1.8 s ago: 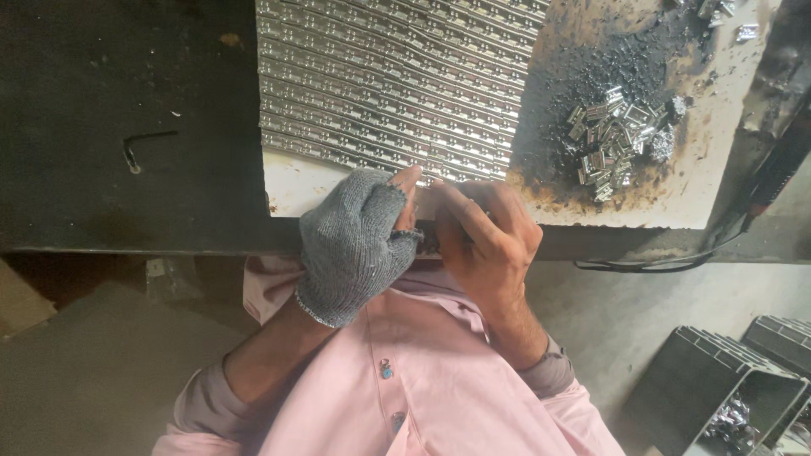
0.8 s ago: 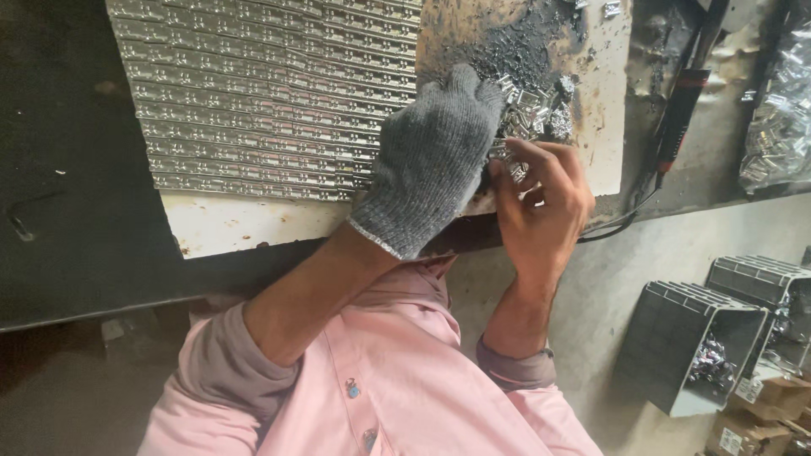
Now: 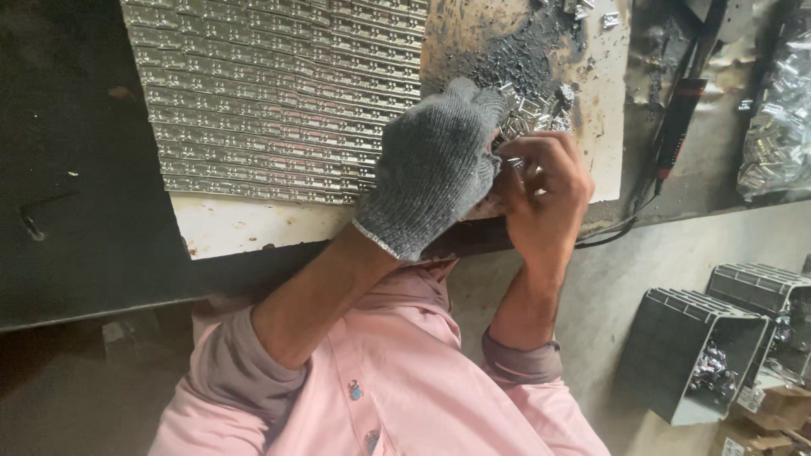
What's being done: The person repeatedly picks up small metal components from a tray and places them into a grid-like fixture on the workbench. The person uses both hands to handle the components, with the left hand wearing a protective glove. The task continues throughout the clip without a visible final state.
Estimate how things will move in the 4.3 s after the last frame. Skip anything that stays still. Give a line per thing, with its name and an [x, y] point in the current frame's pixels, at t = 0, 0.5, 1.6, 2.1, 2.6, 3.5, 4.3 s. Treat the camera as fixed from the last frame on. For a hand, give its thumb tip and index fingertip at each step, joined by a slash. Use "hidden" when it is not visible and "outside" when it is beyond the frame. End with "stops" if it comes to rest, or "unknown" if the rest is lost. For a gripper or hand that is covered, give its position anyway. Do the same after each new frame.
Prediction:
small silver metal clip: [513, 162] [528, 148] [402, 210] [393, 202] [386, 204] hidden hidden
small silver metal clip: hidden hidden hidden hidden hidden [446, 210] [416, 207]
left hand: [490, 149]/[486, 125] [488, 161]/[490, 142] [375, 248]/[385, 206] [373, 232]/[374, 194] [372, 223]/[370, 200] [392, 260]/[412, 230] [402, 245]/[413, 205]
right hand: [507, 165]/[509, 148] [531, 165]/[545, 140] [423, 226]/[412, 207] [402, 215]/[408, 192] [407, 214]/[413, 196] [454, 225]/[451, 210] [434, 225]/[427, 206]

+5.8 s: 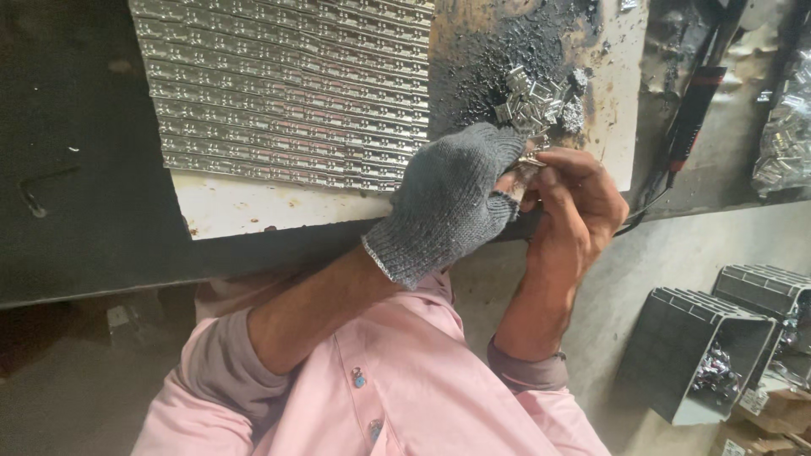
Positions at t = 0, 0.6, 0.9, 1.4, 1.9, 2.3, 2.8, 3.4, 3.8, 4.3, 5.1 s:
small silver metal clip: [532, 161] [539, 148] [529, 156] [449, 197] [218, 205] [203, 179] [204, 183] [204, 183] [204, 183] [204, 183] hidden
small silver metal clip: hidden hidden hidden hidden hidden hidden hidden [549, 145] [521, 153] [344, 208] [296, 180]
left hand: [517, 173]/[521, 150] [531, 161]/[524, 143] [512, 152]/[510, 142] [431, 228]/[421, 216] [235, 213]/[225, 189] [229, 186]/[187, 156] [212, 189]/[189, 170] [516, 111]/[521, 94] [515, 93]/[516, 92] [284, 234]/[284, 209] [273, 211]/[240, 165]
right hand: [548, 167]/[547, 154] [546, 157]/[553, 147] [551, 158]/[556, 155] [476, 201]/[474, 191] [275, 206]/[257, 194] [266, 186]/[246, 174] [318, 202]/[307, 181] [528, 141]/[539, 125] [527, 163]/[537, 152] [352, 217]/[344, 209] [297, 201]/[273, 182]

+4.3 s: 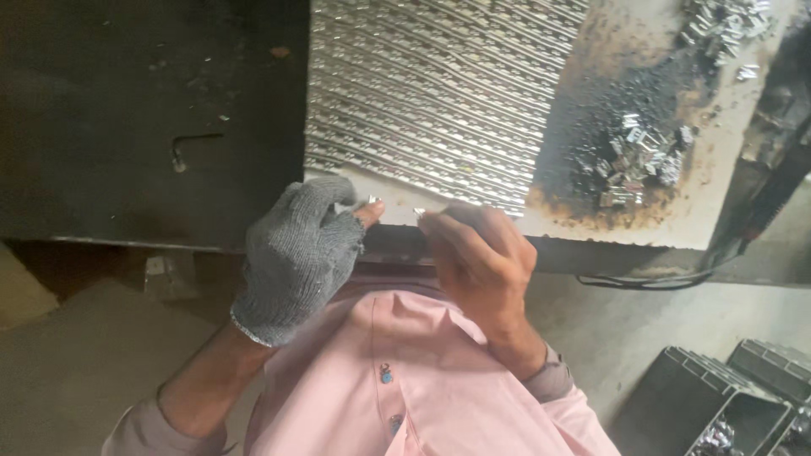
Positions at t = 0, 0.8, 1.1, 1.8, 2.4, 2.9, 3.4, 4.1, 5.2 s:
small silver metal clip: [419, 212] [380, 177] [369, 177] [344, 179] hidden hidden hidden hidden hidden
small silver metal clip: [373, 200] hidden hidden [325, 173] hidden hidden hidden hidden hidden
small silver metal clip: hidden hidden hidden [632, 196] [418, 213] [402, 188] [390, 188] [372, 188] hidden
small silver metal clip: hidden hidden hidden hidden hidden hidden hidden [617, 206] [446, 224]
left hand: [374, 227]/[383, 204] [366, 203]/[354, 157] [347, 186]/[344, 166] [614, 145]/[621, 138] [381, 223]/[384, 204] [382, 220]/[386, 178] [396, 211]/[403, 186] [605, 178]/[614, 167] [407, 240]/[427, 212]
right hand: [436, 223]/[436, 214] [388, 198]/[377, 177] [438, 209]/[446, 193] [637, 207]/[655, 198] [430, 229]/[431, 218] [418, 216]/[411, 191] [467, 224]/[473, 209] [621, 213]/[628, 212] [460, 230]/[461, 222]

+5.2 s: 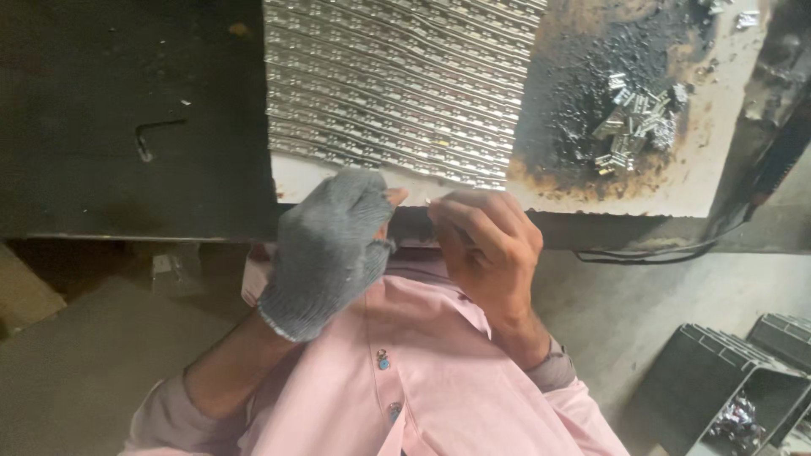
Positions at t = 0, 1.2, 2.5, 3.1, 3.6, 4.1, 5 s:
small silver metal clip: [430, 204] [396, 177] hidden hidden hidden hidden hidden
small silver metal clip: hidden [607, 159] [454, 211] [436, 186] [432, 185] hidden hidden
left hand: [390, 222]/[406, 192] [568, 175]/[574, 152] [429, 216]/[427, 203] [413, 224]/[424, 180] [411, 222]/[425, 175] [409, 225]/[419, 183] [544, 219]/[563, 185]
right hand: [445, 210]/[443, 200] [610, 167]/[625, 150] [469, 218]/[473, 206] [461, 213]/[448, 182] [455, 214]/[443, 181] [459, 161]/[448, 139] [603, 174]/[625, 158]

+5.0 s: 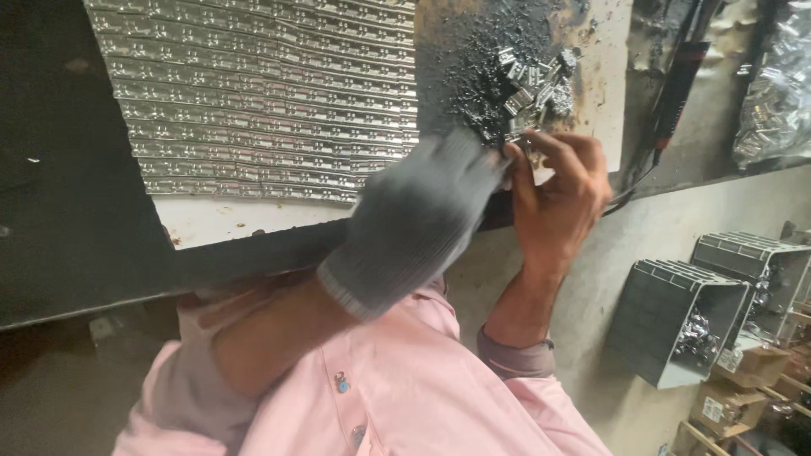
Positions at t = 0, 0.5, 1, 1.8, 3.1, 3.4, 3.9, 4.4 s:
small silver metal clip: [518, 141] [534, 149] [399, 210] [390, 196] hidden hidden hidden hidden
small silver metal clip: hidden hidden hidden hidden [522, 174] [445, 205] [417, 197] [410, 194]
left hand: [472, 204]/[480, 168] [503, 143]/[513, 115] [360, 245]/[372, 203] [377, 241]/[375, 195] [506, 140]/[516, 119] [415, 226]/[417, 208] [399, 234]/[406, 202] [385, 230]/[400, 184]
right hand: [521, 147]/[536, 128] [533, 160]/[547, 153] [410, 219]/[408, 208] [407, 218]/[398, 193] [523, 181]/[535, 173] [456, 208]/[464, 199] [435, 213]/[432, 192] [425, 212]/[423, 190]

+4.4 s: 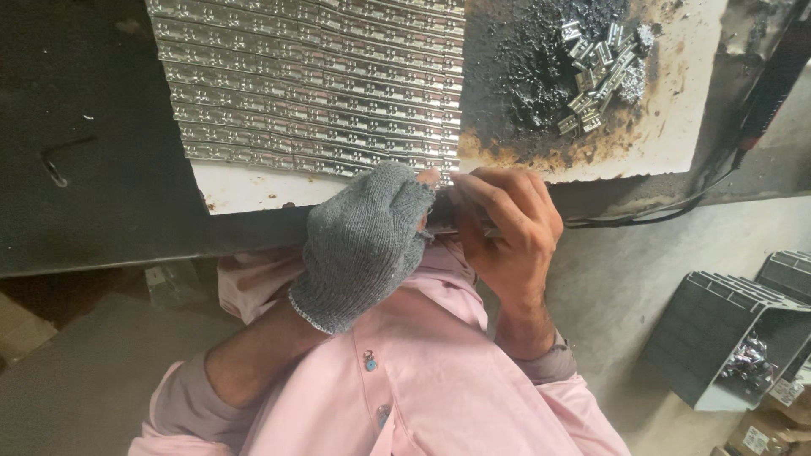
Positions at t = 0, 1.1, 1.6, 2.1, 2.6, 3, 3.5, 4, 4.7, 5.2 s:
small silver metal clip: hidden [613, 160] [390, 212] [229, 186] [224, 168] [229, 164] [225, 169] stops
left hand: [417, 214]/[436, 167] [575, 95]/[582, 84] [323, 202]/[319, 182] [249, 190]/[239, 166] [257, 167]/[220, 139] [256, 164]/[225, 141] [208, 23]/outside [27, 44]/outside [566, 75]/[568, 60] [547, 80]/[541, 66]
right hand: [461, 198]/[460, 175] [603, 163]/[619, 163] [417, 207]/[415, 197] [295, 182]/[274, 170] [300, 175]/[276, 157] [299, 174]/[271, 152] [291, 205]/[280, 197] [291, 216]/[275, 212] [580, 97]/[600, 74] [576, 100]/[592, 75]

